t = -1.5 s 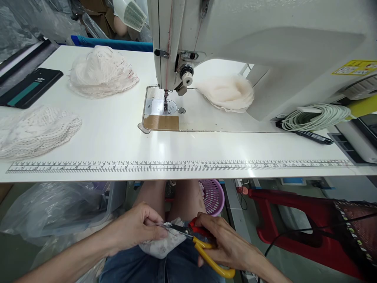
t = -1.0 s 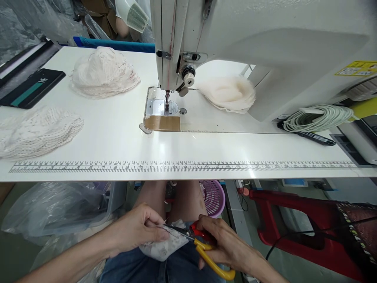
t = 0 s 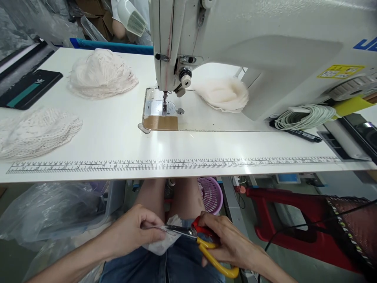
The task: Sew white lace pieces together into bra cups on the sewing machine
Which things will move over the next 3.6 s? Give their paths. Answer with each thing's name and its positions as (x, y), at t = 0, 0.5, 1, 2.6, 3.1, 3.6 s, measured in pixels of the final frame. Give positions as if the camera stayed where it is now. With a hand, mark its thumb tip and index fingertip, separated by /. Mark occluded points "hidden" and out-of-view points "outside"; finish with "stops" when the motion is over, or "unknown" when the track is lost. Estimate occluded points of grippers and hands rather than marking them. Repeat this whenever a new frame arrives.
scissors with red and yellow handles: (201, 239) (199, 239) (200, 239) (263, 141) stops
sewn white lace bra cup: (164, 237) (163, 238) (164, 237) (110, 190) (94, 69) (105, 77)
left hand: (169, 233)/(162, 245) (169, 235)/(167, 243) (170, 232)/(168, 238) unknown
right hand: (198, 264)/(199, 234) (197, 265)/(199, 234) (197, 261)/(201, 237) (59, 166)/(90, 169) (97, 30)/(105, 36) (71, 101)/(70, 102)

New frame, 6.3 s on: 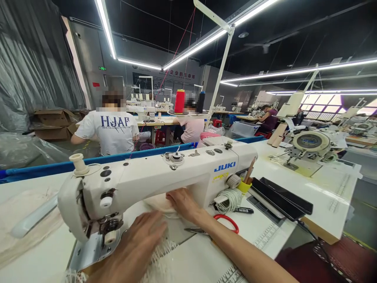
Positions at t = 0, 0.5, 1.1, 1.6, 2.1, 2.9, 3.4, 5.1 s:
sheer white mesh lining piece: (164, 204) (189, 273) hidden hidden hidden hidden outside hidden
sheer white mesh lining piece: hidden (163, 195) (163, 195) (163, 195) (163, 195) (163, 195) (163, 195) (200, 281)
left hand: (154, 235)/(167, 225) (164, 210)/(174, 201) unknown
right hand: (169, 196)/(168, 200) (189, 216)/(194, 231) outside unknown

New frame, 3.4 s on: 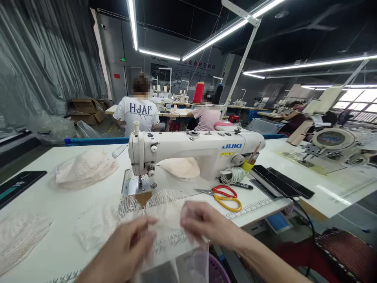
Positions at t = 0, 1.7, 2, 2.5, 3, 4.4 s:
white lace piece: (106, 221) (106, 221) (106, 221) (106, 221) (106, 221) (137, 236)
sheer white mesh lining piece: (171, 240) hidden (194, 206) stops
sheer white mesh lining piece: (180, 167) (207, 192) (184, 262) outside outside (128, 228)
right hand: (182, 227)/(185, 236) (233, 197)/(224, 197) (220, 280)/(207, 272) (149, 277)/outside outside (141, 205)/(141, 208)

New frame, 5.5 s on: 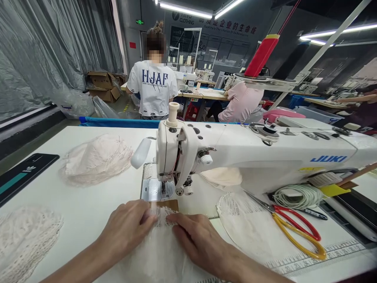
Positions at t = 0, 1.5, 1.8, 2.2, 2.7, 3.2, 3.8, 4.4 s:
white lace piece: (158, 236) (164, 213) (164, 214) (165, 209) (168, 205) (168, 207) (164, 207) (164, 206)
sheer white mesh lining piece: (158, 252) (165, 226) (165, 228) (166, 226) (170, 220) (170, 222) (170, 222) (169, 217)
left hand: (153, 211)/(141, 223) (159, 192)/(165, 198) (159, 193)/(162, 200) (169, 242)/(169, 225) (167, 207)/(158, 217) (164, 223)/(169, 233) (167, 228)/(171, 232) (169, 236)/(173, 239)
right hand: (178, 229)/(167, 222) (179, 201)/(174, 203) (179, 198)/(177, 202) (172, 229)/(172, 228) (177, 211)/(176, 219) (181, 226)/(181, 235) (186, 228)/(187, 241) (181, 246)/(180, 243)

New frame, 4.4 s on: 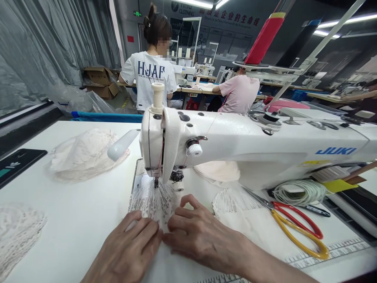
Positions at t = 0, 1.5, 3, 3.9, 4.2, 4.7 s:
white lace piece: (156, 203) (153, 186) (112, 257) hidden hidden hidden
sheer white mesh lining piece: (159, 214) (157, 194) (109, 275) hidden hidden hidden
left hand: (158, 234)/(163, 237) (151, 204)/(156, 206) (117, 232)/(112, 233) unknown
right hand: (170, 245)/(171, 242) (161, 228)/(168, 203) (138, 232)/(140, 234) unknown

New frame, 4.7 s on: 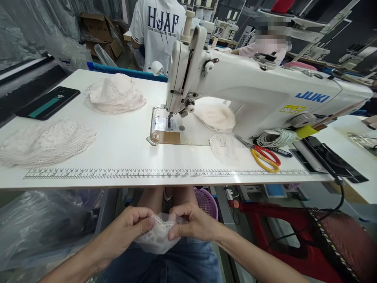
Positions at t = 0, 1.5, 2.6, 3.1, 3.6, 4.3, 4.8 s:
left hand: (161, 218)/(160, 233) (162, 228)/(164, 235) (159, 218)/(159, 227) (158, 216)/(160, 225) (162, 216)/(160, 231) (162, 222)/(159, 230) (161, 230)/(159, 234)
right hand: (169, 242)/(172, 233) (161, 216)/(165, 217) (168, 234)/(172, 236) (168, 231)/(171, 236) (174, 253)/(176, 246) (171, 239)/(173, 239) (164, 232)/(171, 225)

